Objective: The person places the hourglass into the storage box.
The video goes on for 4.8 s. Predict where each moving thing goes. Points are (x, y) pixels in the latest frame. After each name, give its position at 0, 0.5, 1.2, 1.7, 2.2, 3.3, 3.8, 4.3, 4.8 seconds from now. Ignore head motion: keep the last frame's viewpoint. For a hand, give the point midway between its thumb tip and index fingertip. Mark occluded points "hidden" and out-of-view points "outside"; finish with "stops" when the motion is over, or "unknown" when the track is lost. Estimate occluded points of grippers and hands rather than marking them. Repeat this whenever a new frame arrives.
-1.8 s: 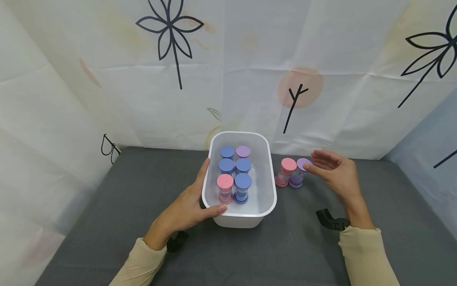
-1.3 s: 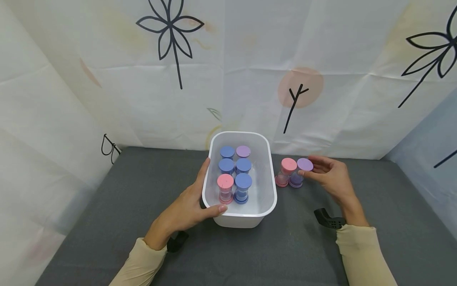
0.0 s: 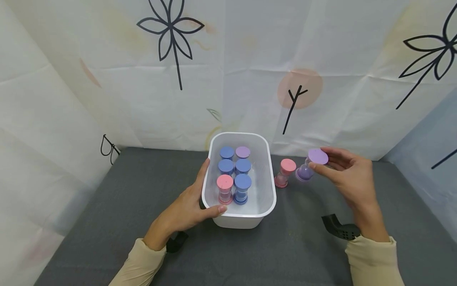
purple hourglass: (311, 165) (312, 168) (282, 177) (244, 185) (227, 196) (223, 202) stops
right hand: (316, 159) (323, 163) (292, 172) (246, 178) (222, 192) (219, 203) stops

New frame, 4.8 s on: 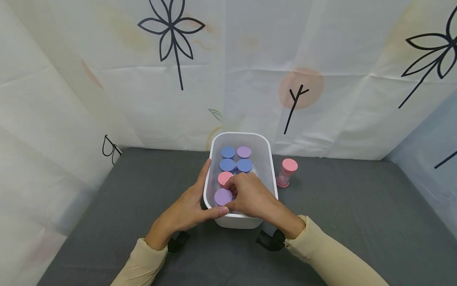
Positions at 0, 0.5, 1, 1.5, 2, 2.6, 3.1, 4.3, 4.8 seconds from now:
pink hourglass: (286, 173) (286, 173) (286, 173) (286, 173) (286, 173) (286, 173) (286, 173) (287, 173) (295, 165)
right hand: (223, 202) (222, 202) (225, 198) (239, 192) (253, 186) (304, 157) (299, 159) (288, 167) (300, 159)

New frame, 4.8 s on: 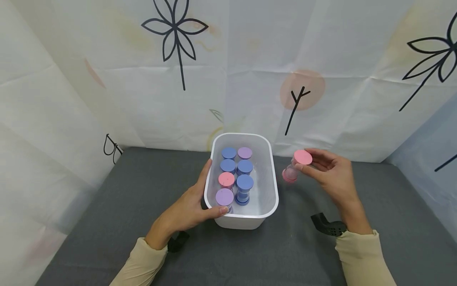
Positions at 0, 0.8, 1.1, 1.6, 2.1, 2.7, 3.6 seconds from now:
pink hourglass: (296, 166) (298, 170) (282, 178) (253, 191) (250, 197) (244, 202) (243, 203)
right hand: (301, 160) (311, 165) (292, 172) (255, 187) (245, 193) (243, 203) (242, 203)

